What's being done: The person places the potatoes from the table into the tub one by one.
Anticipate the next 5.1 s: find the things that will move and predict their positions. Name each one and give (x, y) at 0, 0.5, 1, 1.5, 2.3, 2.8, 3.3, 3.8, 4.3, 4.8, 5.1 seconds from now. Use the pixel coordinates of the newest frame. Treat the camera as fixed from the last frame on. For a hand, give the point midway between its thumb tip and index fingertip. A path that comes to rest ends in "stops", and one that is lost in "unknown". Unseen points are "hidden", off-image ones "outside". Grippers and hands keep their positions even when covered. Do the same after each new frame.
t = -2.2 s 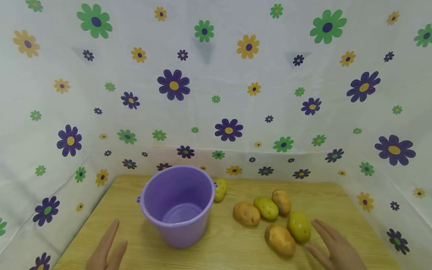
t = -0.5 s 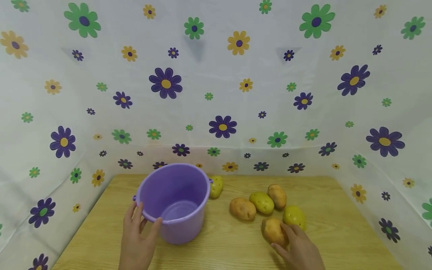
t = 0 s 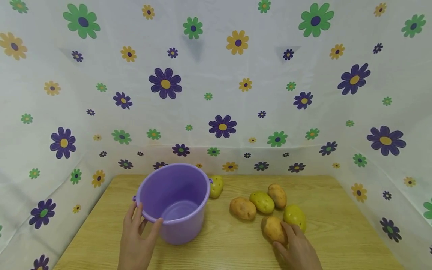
large brown potato: (275, 231) (275, 230) (277, 225) (281, 215) (285, 200) (290, 184) (284, 181) (258, 178) (231, 177) (202, 179) (186, 184)
right hand: (277, 230) (278, 229) (280, 224) (283, 215) (286, 201) (292, 185) (286, 182) (261, 178) (236, 177) (207, 179) (192, 184)

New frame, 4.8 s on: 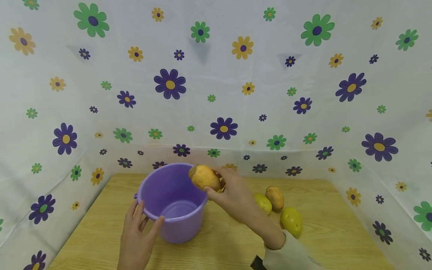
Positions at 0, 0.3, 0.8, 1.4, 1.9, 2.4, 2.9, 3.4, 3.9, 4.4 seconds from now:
large brown potato: (205, 178) (189, 183) (170, 191) (167, 211) (187, 206) stops
right hand: (209, 179) (195, 183) (178, 190) (173, 197) (174, 196) (188, 187) (206, 179) (230, 176) (259, 177) (287, 179)

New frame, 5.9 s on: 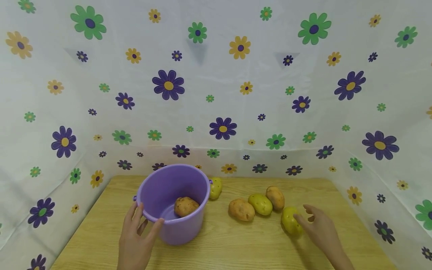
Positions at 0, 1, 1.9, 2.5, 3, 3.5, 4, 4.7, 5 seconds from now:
yellow-green potato: (292, 221) (292, 220) (291, 220) (296, 217) (301, 209) (303, 199) (310, 185) (312, 180) (303, 180)
right hand: (297, 207) (293, 216) (293, 216) (297, 213) (301, 206) (304, 196) (309, 182) (310, 177) (301, 177)

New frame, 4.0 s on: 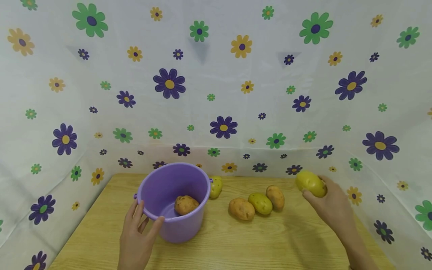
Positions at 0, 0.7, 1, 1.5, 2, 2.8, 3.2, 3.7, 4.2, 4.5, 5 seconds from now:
yellow-green potato: (311, 184) (312, 179) (303, 179) (282, 176) (263, 176) (228, 176) (208, 180) (184, 187) (170, 190) (166, 193) (172, 215)
right hand: (309, 182) (310, 177) (301, 177) (281, 175) (262, 174) (228, 174) (209, 179) (187, 185) (174, 188) (169, 189) (168, 192)

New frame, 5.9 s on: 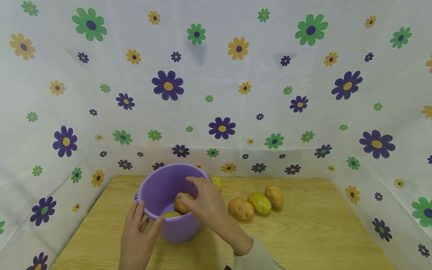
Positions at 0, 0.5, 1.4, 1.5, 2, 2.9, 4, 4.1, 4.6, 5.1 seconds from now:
right hand: (185, 185) (196, 183) (235, 179) (240, 179) (260, 179) (282, 184) (278, 195) stops

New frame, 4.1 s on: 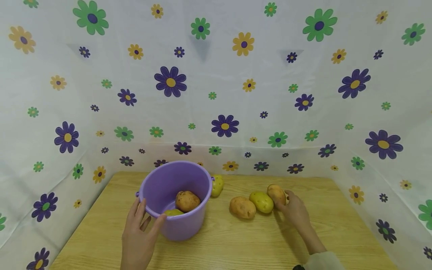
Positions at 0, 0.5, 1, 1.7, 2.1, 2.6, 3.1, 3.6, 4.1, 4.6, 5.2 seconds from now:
small brown potato: (276, 195) (276, 195) (275, 194) (277, 194) (279, 192) (283, 184) (286, 174) (292, 159) (290, 159) (275, 159) (249, 160)
right hand: (280, 195) (280, 196) (280, 196) (281, 195) (282, 194) (284, 186) (288, 175) (293, 162) (292, 161) (278, 161) (253, 163)

